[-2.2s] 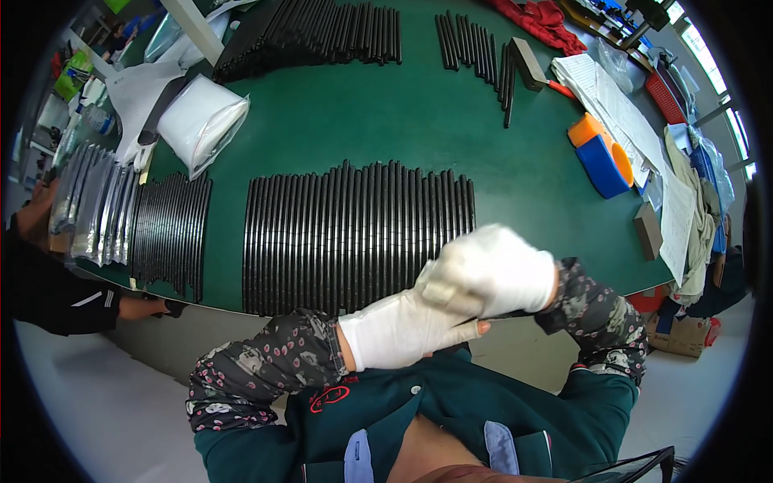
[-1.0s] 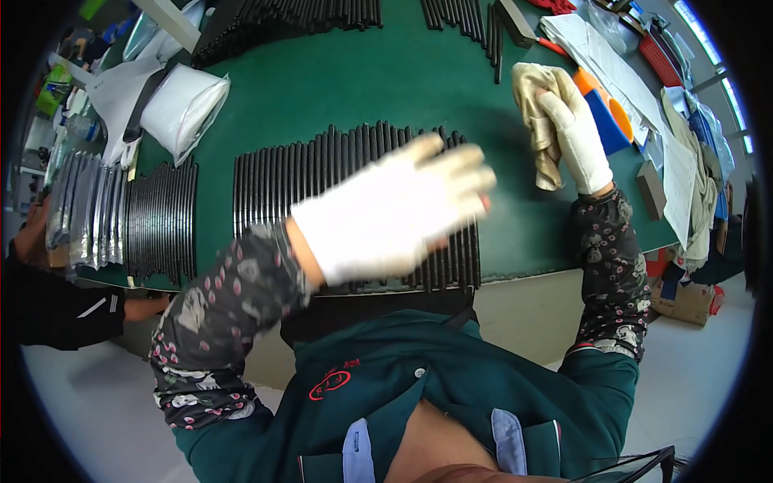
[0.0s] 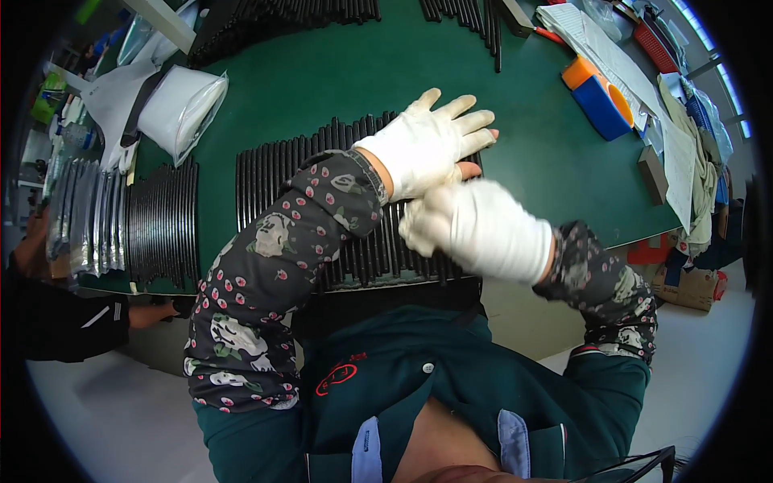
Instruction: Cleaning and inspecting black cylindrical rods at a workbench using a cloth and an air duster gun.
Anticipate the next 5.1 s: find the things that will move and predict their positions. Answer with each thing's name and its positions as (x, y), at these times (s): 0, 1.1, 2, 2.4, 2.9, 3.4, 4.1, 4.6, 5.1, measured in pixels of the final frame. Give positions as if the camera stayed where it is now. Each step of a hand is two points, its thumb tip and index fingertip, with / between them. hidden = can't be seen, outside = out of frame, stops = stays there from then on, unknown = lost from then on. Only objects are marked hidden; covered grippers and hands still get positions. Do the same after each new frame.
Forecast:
stained beige cloth: (418, 229) (492, 288) (477, 306) (465, 297) (483, 260) (413, 307) (369, 274) (372, 328) (321, 208)
row of black rods: (368, 217) (388, 223) (386, 212) (379, 210) (370, 224) (366, 219) (361, 212) (362, 216) (343, 228)
left hand: (463, 168)/(484, 132) (480, 170)/(494, 126) (499, 169)/(511, 126) (505, 169)/(514, 125) (485, 148)/(509, 97) unknown
right hand: (435, 274)/(429, 265) (500, 292)/(488, 278) (493, 299)/(484, 296) (478, 293)/(472, 287) (481, 277)/(470, 256) (430, 287)/(419, 288) (393, 293)/(383, 292) (387, 310)/(380, 310) (339, 228)/(331, 216)

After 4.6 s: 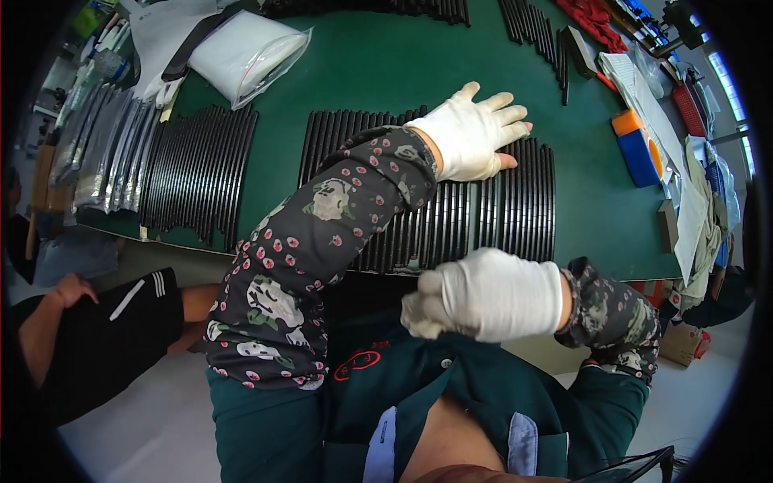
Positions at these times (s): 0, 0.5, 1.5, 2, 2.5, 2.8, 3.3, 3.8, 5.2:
stained beige cloth: (422, 316) (400, 188) (339, 240) (352, 196) (310, 288) (316, 294) (316, 219) (471, 218) (319, 93)
row of black rods: (429, 205) (412, 213) (418, 187) (404, 201) (410, 183) (410, 184) (415, 188) (407, 200) (393, 192)
left hand: (509, 162)/(522, 122) (416, 156)/(446, 118) (435, 158)/(462, 121) (367, 141)/(395, 98) (379, 137)/(401, 98) (379, 137)/(400, 98) (372, 137)/(394, 97) (367, 225)/(388, 154) (362, 263)/(368, 244)
right hand: (439, 301)/(432, 300) (414, 212)/(409, 199) (356, 255)/(348, 246) (365, 210)/(334, 184) (333, 279)/(311, 272) (338, 305)/(324, 300) (343, 245)/(331, 244) (463, 223)/(439, 184) (328, 119)/(309, 115)

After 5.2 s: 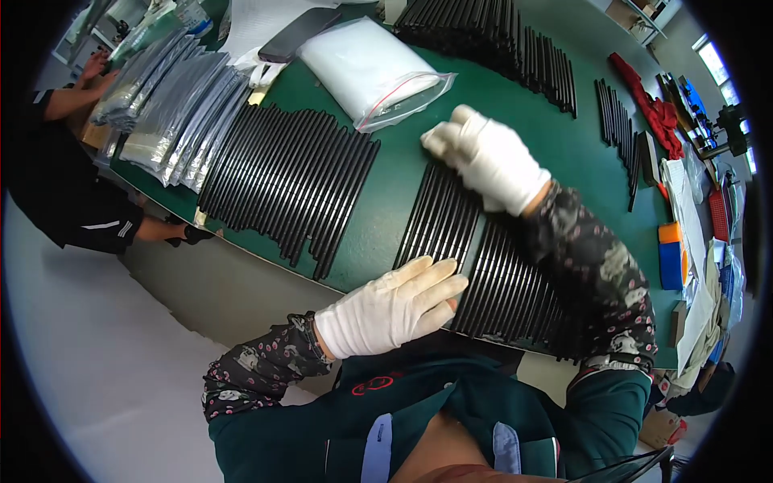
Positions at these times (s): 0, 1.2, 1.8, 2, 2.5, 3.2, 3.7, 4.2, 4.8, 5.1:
stained beige cloth: (440, 142) (428, 151) (466, 198) (420, 190) (371, 237) (526, 161) (574, 203) (472, 173) (494, 150) (506, 169)
row of black rods: (495, 266) (493, 265) (485, 266) (480, 266) (476, 270) (500, 268) (497, 259) (479, 255) (482, 255) (492, 259)
left hand: (437, 315)/(450, 301) (426, 318)/(446, 300) (408, 318)/(428, 297) (417, 309)/(426, 295) (426, 310)/(428, 301) (438, 352)/(440, 303) (441, 359)/(485, 304) (439, 361)/(484, 324) (435, 359)/(480, 324) (426, 356)/(476, 320)
right hand: (442, 172)/(423, 161) (432, 170)/(423, 159) (468, 207)/(463, 194) (430, 215)/(420, 198) (391, 217)/(381, 205) (520, 148)/(514, 128) (567, 189)/(563, 173) (467, 189)/(463, 175) (484, 159)/(480, 144) (502, 196)/(501, 185)

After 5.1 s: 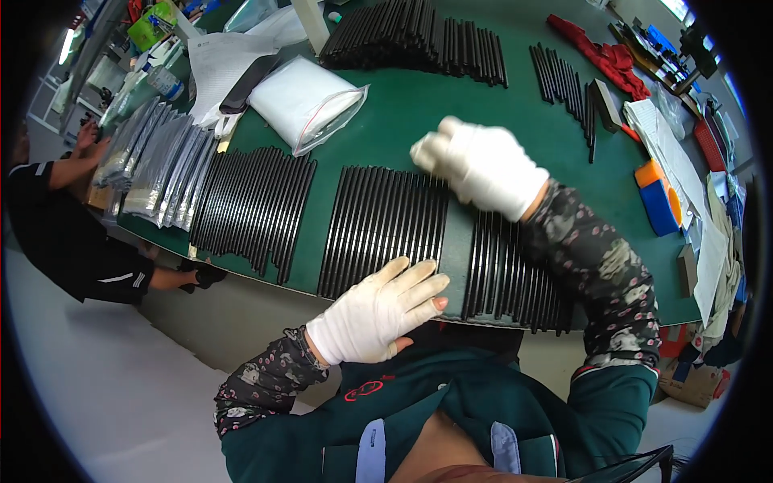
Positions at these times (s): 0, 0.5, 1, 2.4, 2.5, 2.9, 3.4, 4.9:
stained beige cloth: (430, 155) (545, 180) (442, 263) (592, 177) (601, 185) (494, 266) (498, 154) (569, 236)
row of black rods: (435, 242) (436, 241) (428, 240) (439, 244) (439, 244) (429, 246) (432, 243) (445, 257)
left hand: (402, 348)/(439, 305) (492, 351)/(529, 301) (455, 363)/(498, 321) (548, 344)/(580, 297) (527, 345)/(560, 297) (492, 366)/(529, 330) (502, 352)/(537, 328) (522, 247)/(547, 227)
right hand: (431, 180)/(431, 171) (545, 167)/(536, 150) (458, 259)/(441, 249) (591, 156)/(589, 138) (598, 165)/(598, 147) (504, 256)/(500, 249) (479, 165)/(487, 158) (565, 231)/(566, 219)

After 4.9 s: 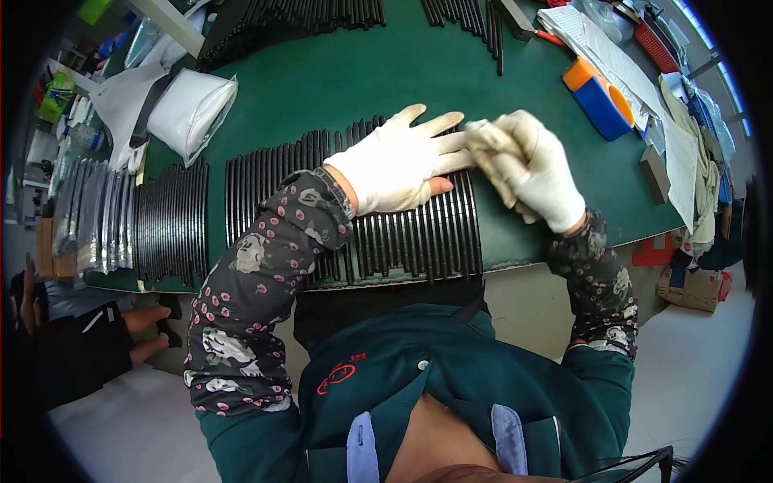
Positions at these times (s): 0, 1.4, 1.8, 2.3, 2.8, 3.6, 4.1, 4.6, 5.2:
stained beige cloth: (495, 159) (463, 212) (477, 258) (476, 312) (448, 198) (366, 226) (380, 304) (426, 277) (352, 324)
left hand: (445, 184)/(469, 156) (462, 180)/(491, 151) (478, 180)/(504, 151) (481, 179)/(507, 145) (420, 162)/(445, 118) (443, 158)/(461, 118) (446, 158)/(461, 119) (391, 125)/(409, 68) (382, 160)/(395, 113)
right hand: (488, 155)/(487, 142) (475, 248)/(462, 231) (490, 268)/(478, 261) (476, 326)/(467, 316) (455, 202)/(436, 178) (389, 257)/(373, 248) (411, 311)/(392, 308) (447, 290)/(406, 273) (369, 313)/(356, 314)

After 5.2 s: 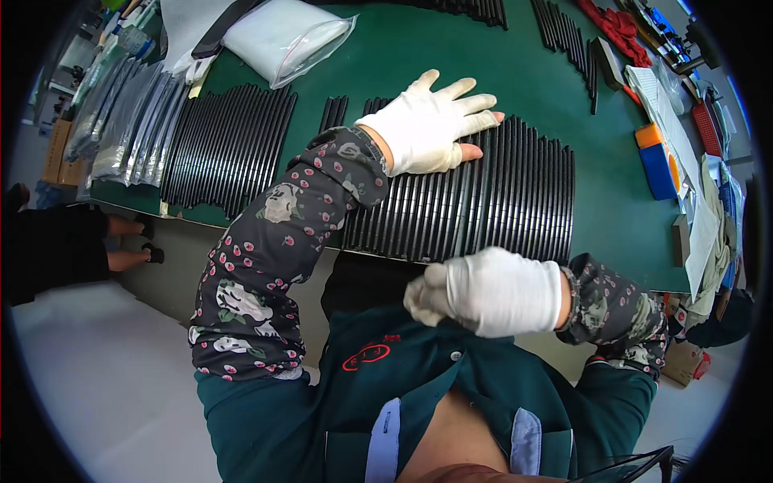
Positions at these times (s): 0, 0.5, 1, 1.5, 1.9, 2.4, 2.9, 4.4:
stained beige cloth: (423, 302) (410, 192) (390, 308) (452, 238) (393, 178) (342, 295) (347, 183) (491, 152)
row of black rods: (449, 196) (448, 189) (449, 195) (425, 180) (437, 189) (441, 182) hidden (473, 213)
left hand: (472, 152)/(494, 114) (475, 151)/(495, 111) (483, 154)/(502, 108) (362, 145)/(386, 90) (404, 136)/(426, 95) (409, 135)/(432, 94) unknown
right hand: (443, 295)/(430, 293) (428, 231)/(402, 214) (416, 315)/(400, 309) (469, 257)/(441, 227) (407, 200)/(385, 176) (363, 282)/(348, 278) (367, 227)/(340, 219) (536, 133)/(506, 98)

